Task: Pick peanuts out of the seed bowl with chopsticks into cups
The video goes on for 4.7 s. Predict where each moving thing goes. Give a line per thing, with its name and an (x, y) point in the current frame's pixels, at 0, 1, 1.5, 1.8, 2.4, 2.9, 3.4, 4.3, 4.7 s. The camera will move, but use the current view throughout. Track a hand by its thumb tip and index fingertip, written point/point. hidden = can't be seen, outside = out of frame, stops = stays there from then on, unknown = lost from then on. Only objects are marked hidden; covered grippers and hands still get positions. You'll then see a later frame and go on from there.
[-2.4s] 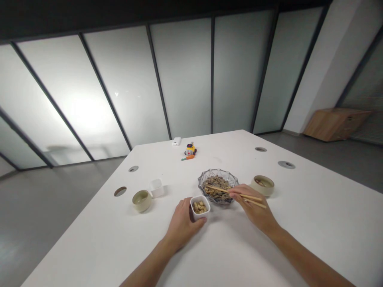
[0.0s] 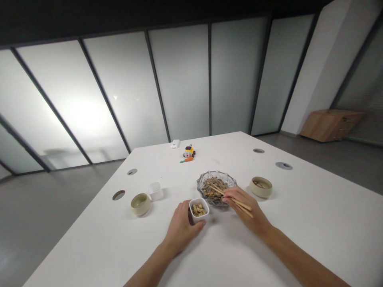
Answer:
pair of wooden chopsticks: (231, 199) (234, 196) (230, 195) (238, 190) (244, 187) (247, 200) (255, 196) (240, 184) hidden
peanut in shell: hidden hidden hidden (206, 181) (201, 181) (205, 207) (245, 254) stops
right hand: (226, 199)/(223, 200) (231, 195)/(226, 195) (226, 195)/(222, 197) (234, 186)/(230, 189) (262, 181)/(259, 185) (270, 188)/(264, 193) (256, 191)/(250, 192) (235, 176)/(230, 182) unknown

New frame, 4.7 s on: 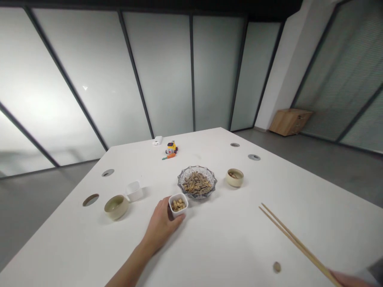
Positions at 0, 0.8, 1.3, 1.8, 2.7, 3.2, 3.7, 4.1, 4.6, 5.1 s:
pair of wooden chopsticks: hidden hidden hidden hidden (224, 186) (247, 189) (265, 183) (250, 187) (326, 171) (307, 173)
peanut in shell: (276, 267) hidden hidden hidden (187, 186) (208, 159) (247, 160) (288, 161) (288, 161) (271, 161)

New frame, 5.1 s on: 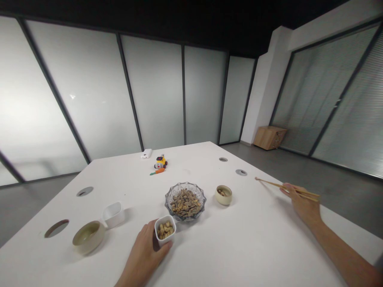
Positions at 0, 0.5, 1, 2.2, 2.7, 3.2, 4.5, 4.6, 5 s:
pair of wooden chopsticks: (288, 189) (263, 187) (258, 191) (269, 206) (218, 196) (218, 196) (214, 201) (212, 207) (219, 202)
peanut in shell: (257, 179) (243, 178) (241, 179) (224, 187) (191, 195) hidden hidden hidden hidden
right hand: (284, 183)/(285, 190) (257, 187)/(255, 187) (253, 191)/(251, 190) (265, 202)/(261, 202) (211, 190)/(209, 198) (212, 189)/(214, 202) (221, 189)/(218, 197) (217, 194)/(212, 204) (214, 197)/(211, 203)

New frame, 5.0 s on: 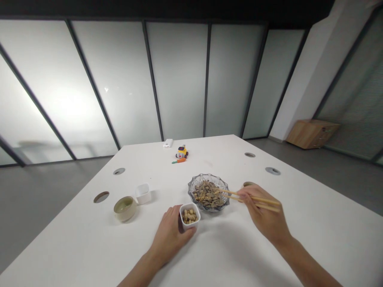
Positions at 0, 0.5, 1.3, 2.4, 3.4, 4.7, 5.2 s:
pair of wooden chopsticks: (248, 199) (245, 196) (242, 192) (232, 202) (255, 215) (240, 205) (238, 207)
right hand: (242, 192)/(238, 197) (238, 190)/(235, 195) (255, 183)/(250, 188) (228, 200)/(225, 203) (246, 210)/(240, 206) (235, 199)/(231, 205) (231, 204)/(228, 207)

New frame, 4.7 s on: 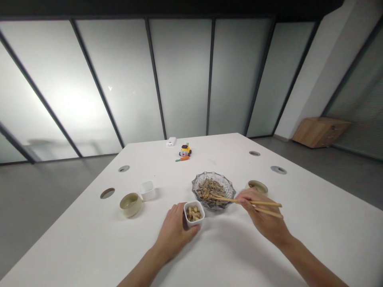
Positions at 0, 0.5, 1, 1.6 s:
pair of wooden chopsticks: (245, 203) (243, 205) (243, 204) (249, 191)
right hand: (240, 197)/(236, 203) (236, 202)/(232, 205) (235, 200)/(233, 205) (255, 181)/(250, 187)

